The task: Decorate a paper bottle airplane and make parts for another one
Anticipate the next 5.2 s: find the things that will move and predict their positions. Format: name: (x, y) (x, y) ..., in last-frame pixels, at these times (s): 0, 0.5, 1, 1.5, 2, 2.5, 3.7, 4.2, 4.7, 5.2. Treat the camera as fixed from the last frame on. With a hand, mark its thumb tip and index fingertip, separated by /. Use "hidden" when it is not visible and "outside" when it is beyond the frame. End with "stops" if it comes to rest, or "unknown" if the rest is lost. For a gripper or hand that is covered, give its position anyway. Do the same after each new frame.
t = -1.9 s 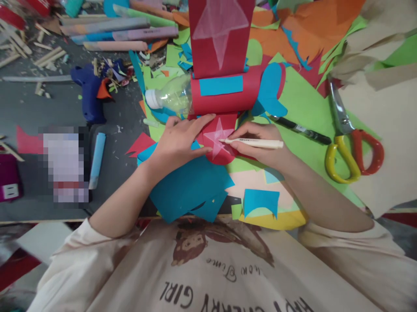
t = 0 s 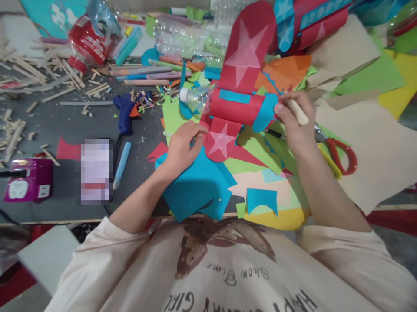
red and blue paper bottle airplane: (233, 106) (220, 106) (209, 94) (213, 104) (219, 115) (224, 121) stops
white marker pen: (295, 108) (250, 166) (255, 154) (303, 128) (303, 134) (279, 106) (251, 130) (257, 127) (252, 128) (257, 128)
left hand: (200, 134)/(210, 136) (222, 148)/(213, 122) (193, 127)/(180, 99) (194, 124)/(181, 102) (197, 132)/(192, 109) (206, 135)/(198, 115) stops
right hand: (270, 106)/(278, 104) (229, 160)/(238, 155) (237, 153)/(235, 148) (295, 116)/(292, 113) (296, 124)/(278, 118) (241, 102)/(241, 107) (224, 127)/(231, 135) (228, 125)/(239, 132) (225, 125)/(232, 131) (228, 126)/(238, 133)

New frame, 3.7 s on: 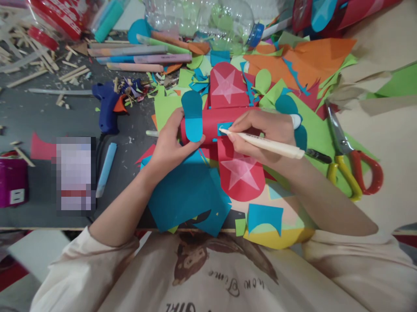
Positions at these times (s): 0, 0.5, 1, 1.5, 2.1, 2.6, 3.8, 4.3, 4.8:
white marker pen: (264, 143) (273, 141) (266, 141) (272, 141) (268, 142) (267, 140) (286, 129) (280, 135) (274, 135)
right hand: (228, 136)/(237, 146) (234, 133)/(247, 144) (230, 134)/(238, 142) (233, 134)/(245, 146) (231, 135)/(243, 146) (231, 133)/(239, 143) (240, 123)/(248, 131) (230, 132)/(243, 135) (233, 134)/(239, 139)

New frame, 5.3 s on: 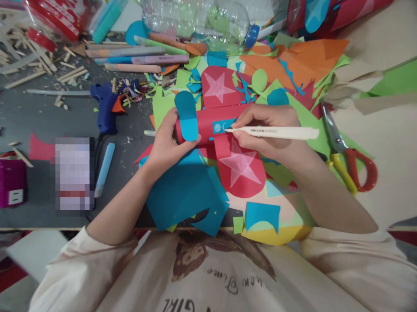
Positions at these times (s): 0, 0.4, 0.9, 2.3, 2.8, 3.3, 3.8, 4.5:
white marker pen: (274, 133) (277, 131) (271, 133) (275, 132) (273, 131) (275, 131) (288, 128) (277, 133)
right hand: (234, 134)/(242, 142) (233, 130)/(243, 135) (230, 131)/(236, 138) (231, 132)/(240, 139) (232, 130)/(241, 136) (231, 131)/(241, 135) (237, 130)/(248, 132) (234, 131)/(245, 138)

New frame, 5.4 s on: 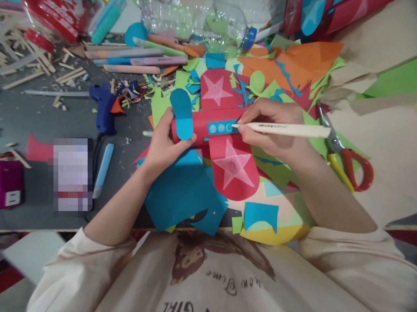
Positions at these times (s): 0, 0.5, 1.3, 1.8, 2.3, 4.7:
left hand: (197, 138)/(188, 117) (198, 137)/(189, 114) (199, 138)/(188, 113) (199, 137)/(189, 113) (199, 138)/(191, 112) (189, 135)/(181, 104)

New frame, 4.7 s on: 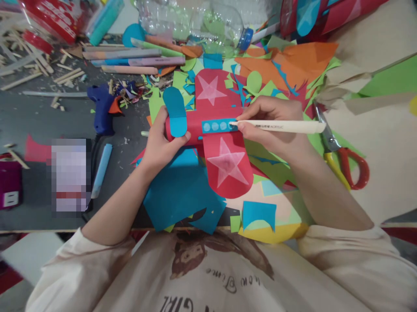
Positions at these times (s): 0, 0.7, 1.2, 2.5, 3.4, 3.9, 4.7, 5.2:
red and blue paper bottle airplane: (216, 120) (216, 120) (216, 121) (229, 123) (234, 122) stops
white marker pen: (278, 126) (283, 123) (284, 122) (326, 97) (245, 141) (242, 141) (255, 138) (260, 134)
left hand: (187, 136)/(179, 104) (187, 136)/(178, 105) (187, 136)/(178, 105) (205, 145)/(197, 115) (210, 149)/(209, 123) stops
right hand: (230, 128)/(241, 130) (237, 125)/(247, 129) (239, 129)/(248, 132) (268, 84)/(276, 96) (211, 141)/(219, 147) (210, 142)/(215, 150) (216, 135)/(233, 147) (222, 129)/(240, 142)

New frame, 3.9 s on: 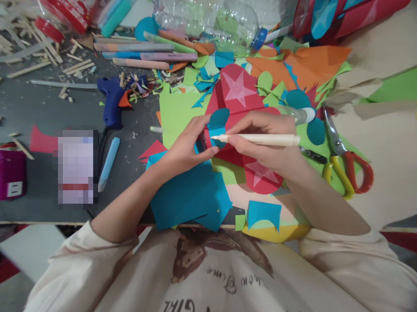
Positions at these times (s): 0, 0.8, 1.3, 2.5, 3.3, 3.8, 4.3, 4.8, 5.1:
white marker pen: (257, 139) (271, 136) (276, 132) (259, 157) (252, 163) (274, 151) (255, 143) (257, 149) (256, 154)
right hand: (224, 139)/(228, 147) (231, 131)/(246, 145) (236, 125)/(253, 140) (229, 143)/(231, 152) (221, 151)/(224, 160) (237, 138)/(234, 145) (226, 138)/(226, 139) (225, 145)/(226, 150) (223, 149)/(227, 161)

